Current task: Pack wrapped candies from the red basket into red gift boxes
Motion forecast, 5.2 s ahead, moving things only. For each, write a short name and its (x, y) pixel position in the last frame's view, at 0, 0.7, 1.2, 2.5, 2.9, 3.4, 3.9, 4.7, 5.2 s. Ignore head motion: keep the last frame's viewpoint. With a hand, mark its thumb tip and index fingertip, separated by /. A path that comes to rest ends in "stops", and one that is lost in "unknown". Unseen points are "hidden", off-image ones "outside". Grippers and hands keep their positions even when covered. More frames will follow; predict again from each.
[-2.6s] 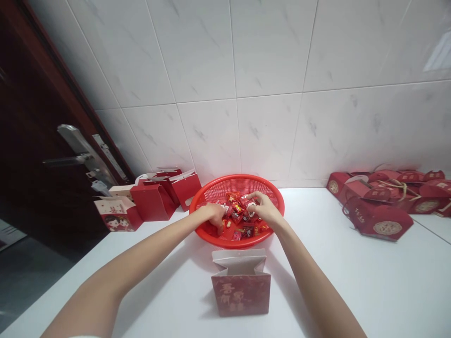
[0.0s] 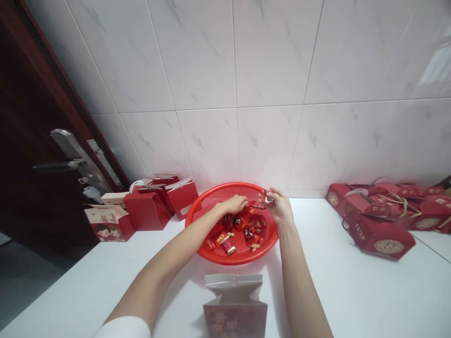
bunch of wrapped candies: (264, 198) (264, 199) (262, 202) (260, 201) (253, 205) (255, 209) (253, 205) (256, 200) (261, 199)
left hand: (246, 203)/(245, 208) (231, 206)/(235, 200) (240, 203)/(232, 204) (248, 196)/(242, 200) (251, 197)/(246, 205) (259, 200)/(259, 206) (255, 197)/(253, 200) (252, 204)/(246, 202) (237, 201)/(241, 200)
right hand: (265, 194)/(271, 188) (264, 197)/(269, 190) (260, 199)/(263, 192) (259, 195)/(262, 194) (256, 198)/(257, 196) (259, 199)/(259, 197) (260, 197)/(261, 195) (259, 195)/(261, 192) (264, 193)/(266, 192)

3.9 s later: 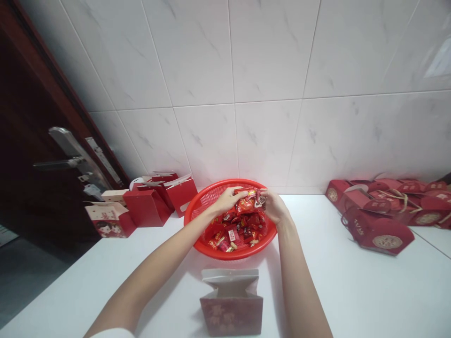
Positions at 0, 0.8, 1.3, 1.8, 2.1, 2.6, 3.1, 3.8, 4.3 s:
bunch of wrapped candies: (252, 201) (255, 197) (259, 195) stops
left hand: (253, 194)/(251, 197) (250, 200)/(245, 199) (236, 197)/(240, 197) (227, 213)/(228, 211) (232, 215)/(242, 202) (230, 210)/(234, 205) (230, 203)/(233, 202) (219, 224)/(220, 216) (218, 201)/(227, 203)

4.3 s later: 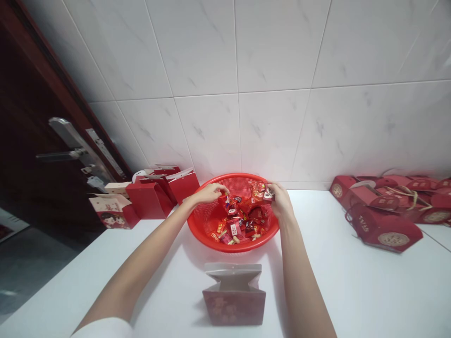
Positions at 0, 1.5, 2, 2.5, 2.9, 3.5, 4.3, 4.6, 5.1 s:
bunch of wrapped candies: (261, 192) (261, 192) (261, 193) (260, 193) (256, 194) (254, 196) (252, 199) stops
red candy with white and blue label: (229, 203) (221, 197) (224, 197) (221, 196) (221, 196) (221, 196) hidden hidden hidden
left hand: (220, 195)/(228, 197) (214, 197)/(227, 188) (219, 200)/(227, 198) (222, 228)/(224, 220) (220, 227)/(222, 223) (219, 235)/(220, 227) (225, 208)/(226, 211) (218, 211)/(219, 213) (232, 215)/(227, 210)
right hand: (266, 186)/(267, 182) (266, 185)/(267, 183) (265, 186)/(266, 183) (263, 186)/(264, 183) (258, 187)/(259, 182) (256, 186)/(258, 184) (251, 191)/(258, 190) stops

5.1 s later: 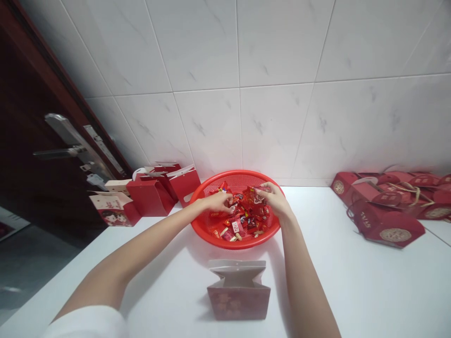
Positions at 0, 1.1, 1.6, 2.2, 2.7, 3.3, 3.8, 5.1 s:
bunch of wrapped candies: (254, 197) (256, 196) (256, 197) (256, 196) (256, 195) (256, 194) (254, 195) (249, 187)
left hand: (233, 212)/(228, 207) (227, 199)/(228, 199) (234, 206)/(232, 206) (224, 201)/(224, 204) (231, 210)/(232, 212) (230, 206)/(235, 203) (230, 208)/(232, 201) (238, 210)/(230, 208)
right hand: (254, 189)/(260, 188) (256, 185)/(262, 187) (257, 184)/(263, 185) (256, 184)/(263, 186) (256, 183)/(263, 186) (257, 183)/(263, 185) (255, 188)/(260, 188) (254, 178)/(258, 179)

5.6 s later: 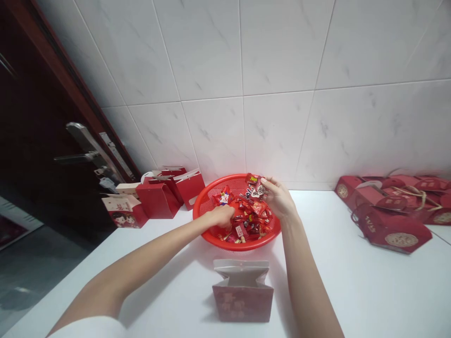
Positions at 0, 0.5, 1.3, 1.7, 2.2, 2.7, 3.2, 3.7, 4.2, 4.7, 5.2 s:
red gift bag with gold characters: (243, 294) (243, 294) (243, 294) (243, 294) (245, 290) (245, 289) (247, 294) (241, 289) (238, 269) stops
bunch of wrapped candies: (255, 187) (260, 187) (267, 202) (257, 211) (261, 216) (225, 264) (237, 290) hidden hidden hidden hidden
left hand: (227, 229)/(229, 225) (229, 217)/(230, 214) (237, 211)/(244, 201) (246, 214)/(249, 189) (233, 265)/(222, 286) (238, 296)/(247, 269) (236, 315)/(241, 282) (238, 287)/(246, 279) (228, 250)/(237, 246) (226, 236)/(227, 223) (224, 240)/(225, 233)
right hand: (259, 179)/(263, 181) (265, 178)/(269, 179) (274, 191)/(277, 190) (266, 195)/(270, 195) (269, 201)/(273, 198) (227, 257)/(236, 249) (242, 289)/(227, 287) (248, 287)/(235, 286) (256, 259)/(253, 236) (253, 235)/(249, 230) (248, 230)/(250, 232)

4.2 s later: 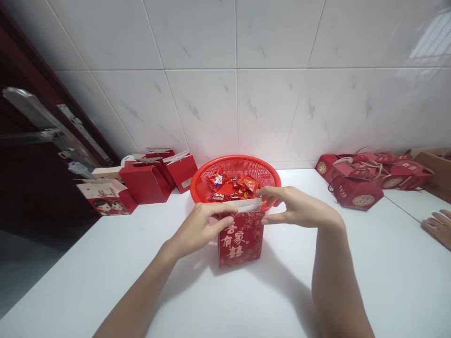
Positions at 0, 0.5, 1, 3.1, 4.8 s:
red gift bag with gold characters: (240, 235) (244, 230) (244, 232) (416, 217) hidden
left hand: (233, 217)/(241, 214) (232, 205)/(229, 195) (230, 209)/(229, 204) (243, 215)/(243, 221) unknown
right hand: (260, 220)/(255, 203) (257, 202)/(252, 198) (252, 197)/(253, 200) (444, 202)/(447, 201) unknown

